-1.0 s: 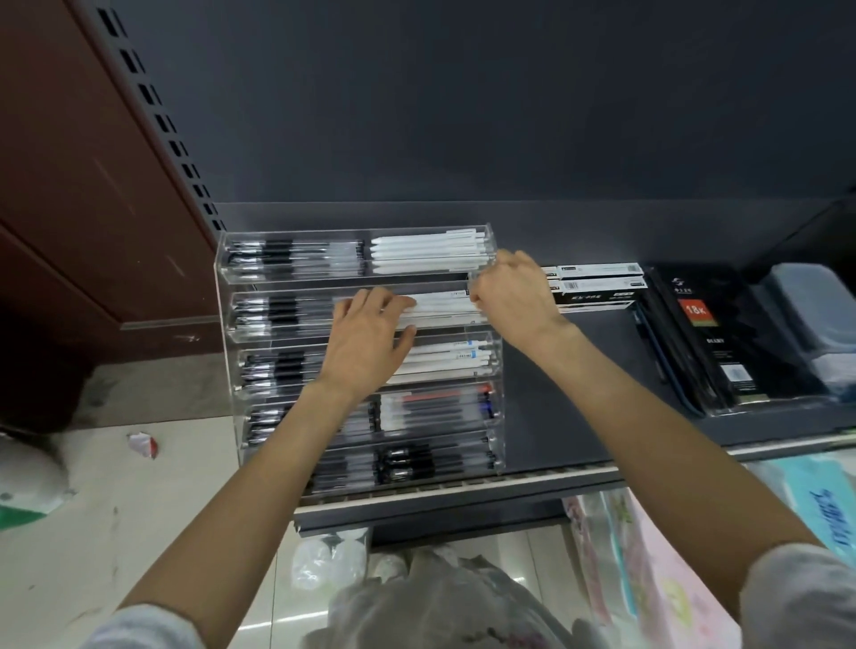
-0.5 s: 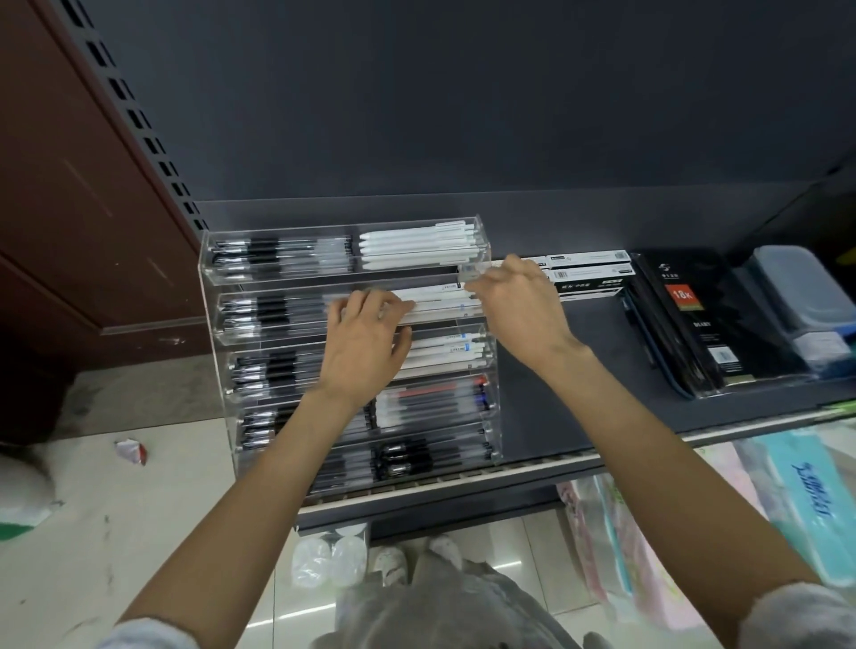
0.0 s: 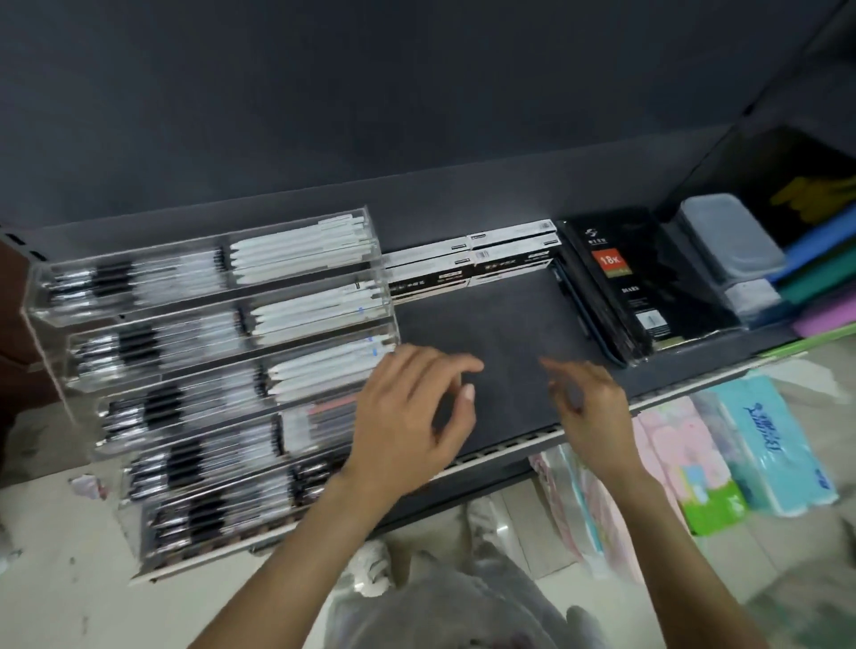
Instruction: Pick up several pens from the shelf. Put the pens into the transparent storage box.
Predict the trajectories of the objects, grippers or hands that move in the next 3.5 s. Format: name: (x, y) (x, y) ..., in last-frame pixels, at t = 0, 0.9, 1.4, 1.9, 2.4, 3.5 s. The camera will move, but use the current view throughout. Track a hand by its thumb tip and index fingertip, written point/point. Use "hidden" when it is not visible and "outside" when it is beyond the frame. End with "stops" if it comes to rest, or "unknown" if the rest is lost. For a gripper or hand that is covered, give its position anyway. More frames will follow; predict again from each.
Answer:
black gel pen with clear barrel: (571, 302) (562, 327) (512, 333) (355, 488) (331, 488) (344, 471)
left hand: (465, 377)/(473, 362) (549, 332)/(536, 320) (513, 351)/(505, 346) (301, 508)/(291, 474) (285, 494)/(276, 491) (309, 486)/(303, 481)
right hand: (555, 385)/(542, 358) (574, 360)/(559, 342) (530, 371)/(529, 351) (423, 463)/(413, 472) (408, 466)/(399, 460) (442, 458)/(430, 459)

